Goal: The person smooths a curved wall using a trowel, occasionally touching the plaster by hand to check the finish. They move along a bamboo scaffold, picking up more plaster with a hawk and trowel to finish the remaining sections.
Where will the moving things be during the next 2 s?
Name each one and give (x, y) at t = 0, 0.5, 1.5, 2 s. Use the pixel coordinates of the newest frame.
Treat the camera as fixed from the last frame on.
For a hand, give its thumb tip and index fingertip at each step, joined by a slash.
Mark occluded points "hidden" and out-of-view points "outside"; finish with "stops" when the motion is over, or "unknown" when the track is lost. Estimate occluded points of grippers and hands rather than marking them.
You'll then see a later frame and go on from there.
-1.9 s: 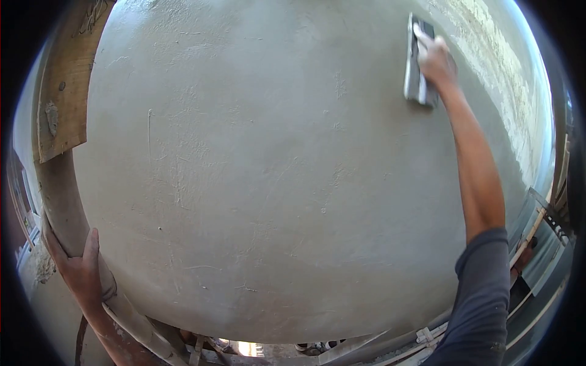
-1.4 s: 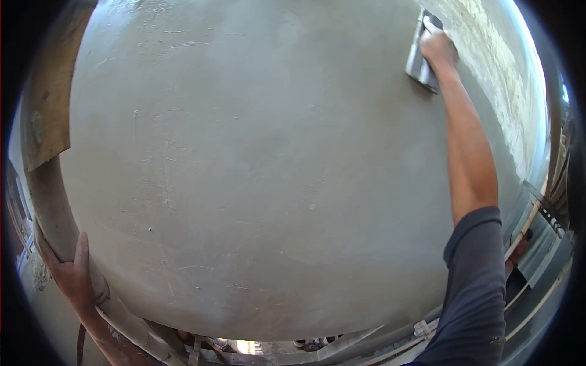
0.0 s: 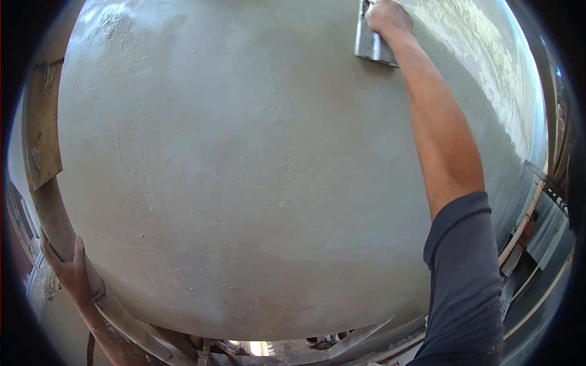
steel plastering trowel: (376, 27) (401, 42) (309, 283) (359, 324)
right hand: (377, 16)/(363, 5) (399, 20)/(392, 8) (313, 279)/(321, 258) (364, 311)/(353, 310)

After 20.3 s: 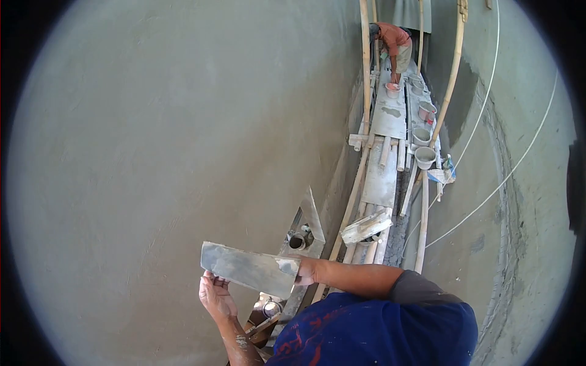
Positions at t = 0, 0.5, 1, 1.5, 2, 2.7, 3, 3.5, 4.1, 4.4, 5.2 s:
steel plastering trowel: (249, 269) (246, 273) (274, 253) (305, 226) (312, 206) (297, 235) (303, 233) (286, 234) (239, 207) (197, 303) (230, 259)
left hand: (204, 278)/(209, 266) (203, 277)/(210, 270) (243, 307)/(234, 300) (217, 302)/(209, 321) (219, 279)/(197, 298) (231, 285)/(208, 291) (229, 284)/(208, 292) (236, 295)/(215, 297) (274, 355)/(257, 363) (270, 348)/(252, 354) (279, 349)/(262, 356)
right hand: (276, 266)/(261, 266) (269, 270)/(257, 270) (296, 259)/(279, 252) (325, 228)/(310, 228) (332, 206)/(316, 209) (306, 240)/(297, 233) (311, 238)/(302, 230) (288, 234)/(288, 232) (241, 210)/(245, 202) (206, 303)/(206, 299) (235, 261)/(237, 257)

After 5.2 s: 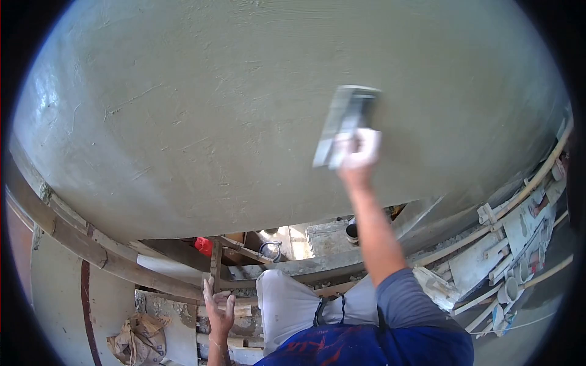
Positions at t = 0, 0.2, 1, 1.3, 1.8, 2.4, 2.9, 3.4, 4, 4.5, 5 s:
steel plastering trowel: (345, 126) (235, 173) (329, 147) (363, 170) (409, 161) (342, 187) (402, 175) (413, 187) (327, 206) (393, 217) (449, 178)
left hand: (233, 298)/(205, 280) (232, 296)/(203, 276) (232, 296)/(203, 278) (227, 295)/(197, 278) (223, 299)/(194, 282) (224, 293)/(193, 277) (222, 293)/(193, 276) (204, 290)/(176, 274) (220, 280)/(192, 260) (269, 233)/(248, 198) (334, 157)/(335, 108)
right hand: (347, 137)/(357, 135) (255, 185)/(263, 175) (338, 161)/(347, 158) (366, 180)/(374, 176) (408, 166)/(415, 163) (347, 195)/(355, 191) (401, 180)/(406, 180) (412, 188)/(417, 190) (331, 213)/(338, 210) (394, 222)/(395, 216) (458, 176)/(453, 177)

